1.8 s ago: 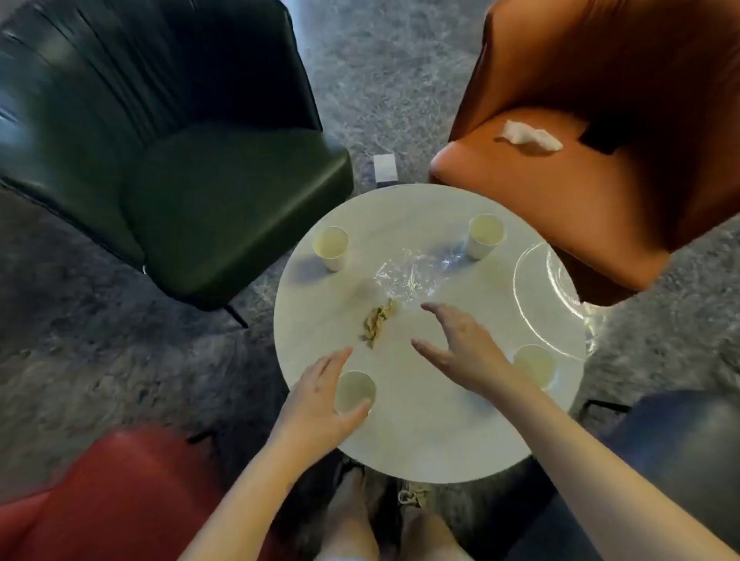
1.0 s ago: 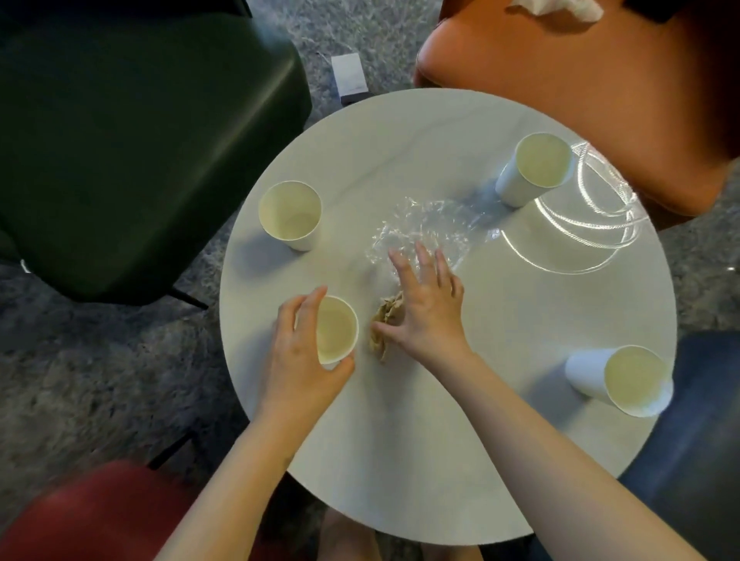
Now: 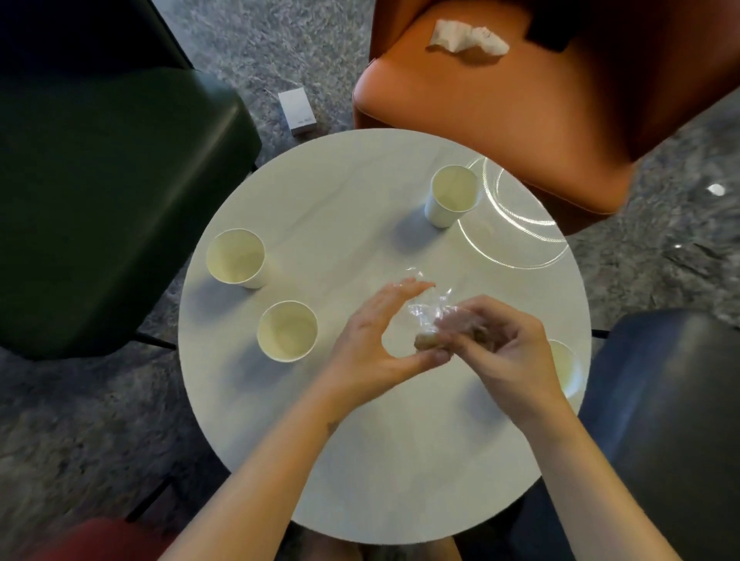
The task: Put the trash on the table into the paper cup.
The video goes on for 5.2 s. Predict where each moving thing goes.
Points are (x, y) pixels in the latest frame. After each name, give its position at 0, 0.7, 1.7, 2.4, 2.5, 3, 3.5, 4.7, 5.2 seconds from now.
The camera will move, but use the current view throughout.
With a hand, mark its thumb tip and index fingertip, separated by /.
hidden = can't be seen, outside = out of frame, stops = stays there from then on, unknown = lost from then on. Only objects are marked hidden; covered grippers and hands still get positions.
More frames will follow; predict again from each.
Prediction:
white paper cup: (288, 331) (288, 331) (288, 331) (287, 310) (290, 310) (291, 320) (164, 257) (425, 303) (528, 327)
white paper cup: (237, 258) (237, 258) (237, 258) (237, 258) (237, 258) (237, 258) (250, 257) hidden (538, 334)
white paper cup: (563, 368) (563, 368) (563, 368) (563, 368) (563, 368) (563, 368) (563, 368) (563, 368) (530, 365)
clear plastic wrapper with brown scraps: (437, 320) (406, 317) (279, 317) (286, 306) (286, 303) (291, 316) (175, 251) (433, 300) (535, 325)
left hand: (451, 353)/(435, 279) (402, 319)/(419, 318) (269, 357)/(268, 330) (297, 351)/(261, 289) (295, 348)/(263, 286) (306, 345)/(270, 287) (206, 286)/(138, 225) (448, 329)/(419, 271) (555, 353)/(507, 288)
right hand: (430, 333)/(440, 323) (422, 345)/(420, 297) (278, 351)/(278, 337) (287, 324)/(288, 311) (276, 330)/(285, 323) (310, 312)/(290, 305) (210, 296)/(245, 224) (494, 375)/(538, 321) (504, 395)/(547, 320)

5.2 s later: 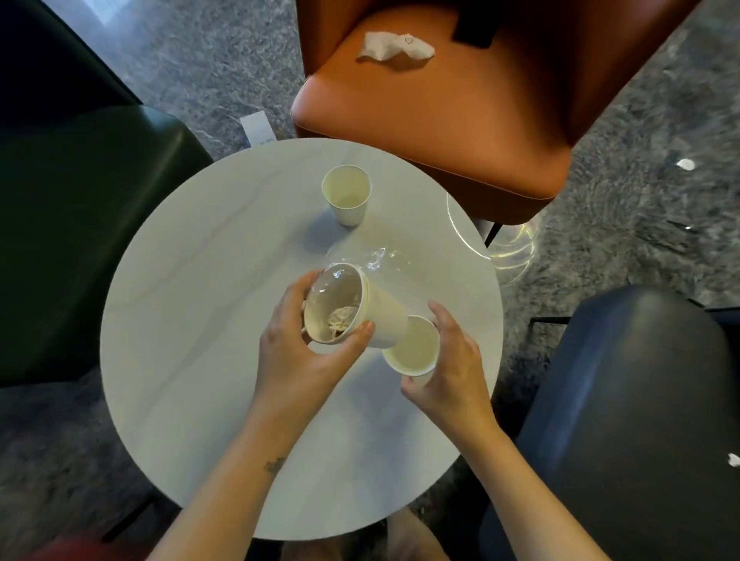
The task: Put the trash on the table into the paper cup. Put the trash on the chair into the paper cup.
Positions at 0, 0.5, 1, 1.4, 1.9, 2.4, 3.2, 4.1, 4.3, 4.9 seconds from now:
white paper cup: (340, 304) (315, 302) (250, 245) (247, 225) (359, 251) (402, 291) stops
white paper cup: (413, 347) (349, 314) (280, 250) (283, 227) hidden hidden hidden hidden hidden hidden
white paper cup: (347, 193) (347, 193) (347, 193) (344, 200) (390, 270) (418, 287) (462, 315) stops
clear plastic wrapper with brown scraps: (342, 301) (319, 302) (254, 241) (251, 224) (363, 254) (407, 293) stops
left hand: (377, 327)/(339, 271) (347, 324)/(308, 270) (278, 260)/(235, 223) (278, 245)/(231, 196) (385, 280)/(358, 213) (424, 312)/(392, 253) (738, 391)/outside outside outside (734, 454)/(735, 454)
right hand: (395, 379)/(424, 302) (303, 345)/(357, 253) (340, 238)/(383, 188) (326, 224)/(357, 188) (345, 282)/(379, 245) (445, 337)/(479, 291) outside outside outside outside

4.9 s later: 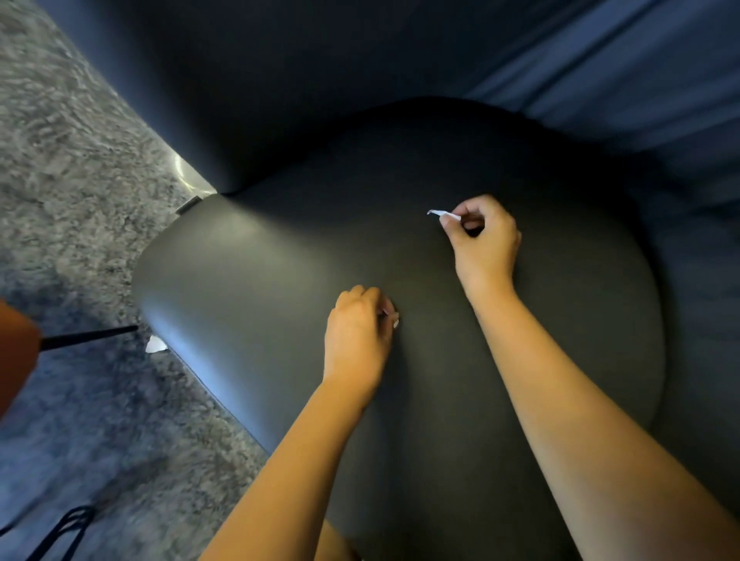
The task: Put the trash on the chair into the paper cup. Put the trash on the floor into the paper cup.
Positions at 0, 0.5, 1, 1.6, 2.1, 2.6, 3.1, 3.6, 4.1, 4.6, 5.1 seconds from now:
white paper cup: outside outside outside outside outside outside outside outside (103, 423) (107, 415) outside
clear plastic wrapper with brown scraps: outside outside outside outside outside outside outside outside (102, 419) (105, 413) outside
small white paper scrap: (394, 320) (246, 542) hidden hidden hidden hidden hidden hidden hidden hidden hidden
small white paper scrap: (444, 215) (297, 496) hidden outside hidden hidden hidden hidden hidden hidden hidden
triangular white paper scrap: (155, 345) (155, 345) (155, 345) (155, 345) (155, 345) (155, 345) (155, 345) (155, 345) (155, 345) (140, 355) outside
left hand: (386, 312)/(386, 312) (233, 499)/outside unknown
right hand: (445, 214)/(451, 213) (314, 477)/(316, 488) unknown

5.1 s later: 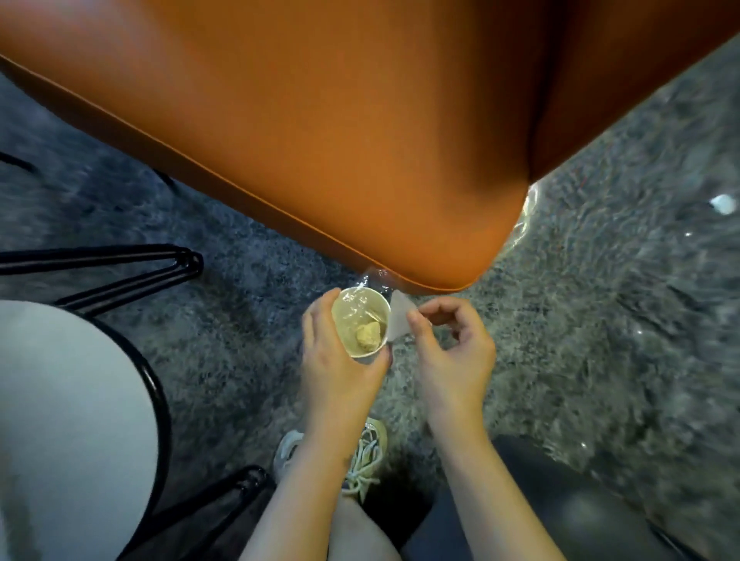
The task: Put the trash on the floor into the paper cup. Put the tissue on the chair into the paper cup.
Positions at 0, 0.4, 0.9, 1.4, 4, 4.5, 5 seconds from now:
white paper cup: (361, 322) (296, 224) hidden hidden outside stops
clear plastic wrapper with brown scraps: (367, 318) (288, 182) hidden hidden outside stops
triangular white paper scrap: (400, 316) hidden hidden hidden outside stops
left hand: (387, 345)/(343, 288) (413, 287)/outside unknown

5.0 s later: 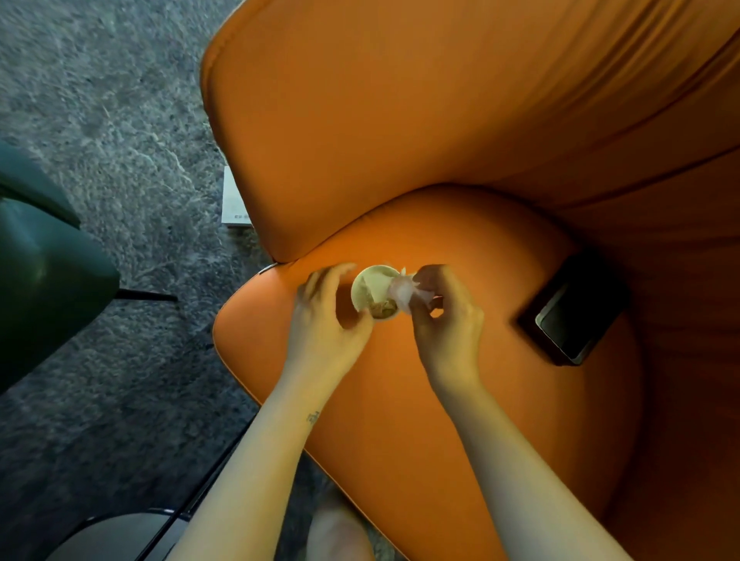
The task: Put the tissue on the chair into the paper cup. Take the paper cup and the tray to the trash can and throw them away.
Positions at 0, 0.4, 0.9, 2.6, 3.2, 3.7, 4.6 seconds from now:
crumpled white tissue: (406, 291) (376, 291) (383, 284) hidden hidden hidden hidden
left hand: (367, 308)/(361, 267) (381, 322)/(364, 265) (386, 316)/(372, 263) unknown
right hand: (415, 295)/(412, 284) (402, 313)/(386, 314) (399, 306)/(374, 300) unknown

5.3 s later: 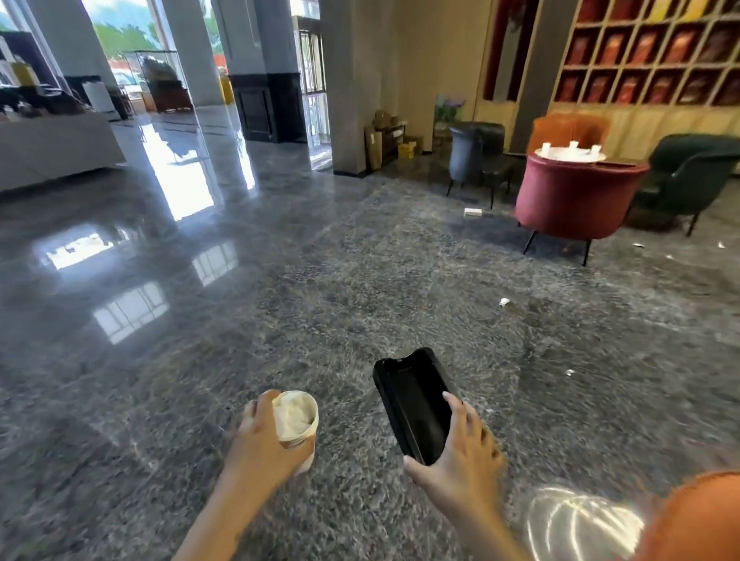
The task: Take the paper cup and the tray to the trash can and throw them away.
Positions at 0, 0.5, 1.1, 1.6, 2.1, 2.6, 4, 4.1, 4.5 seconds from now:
white paper cup: (295, 421) (313, 305) (481, 241) (538, 332) (453, 511) outside outside outside outside
crumpled white tissue: (293, 415) (312, 303) (480, 239) (540, 331) (455, 510) outside outside outside outside
black plastic tray: (419, 406) (393, 321) (531, 273) (521, 423) outside outside outside outside outside
left hand: (311, 434)/(277, 390) (321, 316)/(313, 282) (483, 253)/(490, 229) (517, 341)/(558, 331) (431, 498)/(473, 529) outside outside outside outside
right hand: (401, 449)/(449, 387) (370, 348)/(421, 313) (505, 288)/(559, 276) (486, 402)/(526, 448) (338, 544)/outside outside outside outside outside

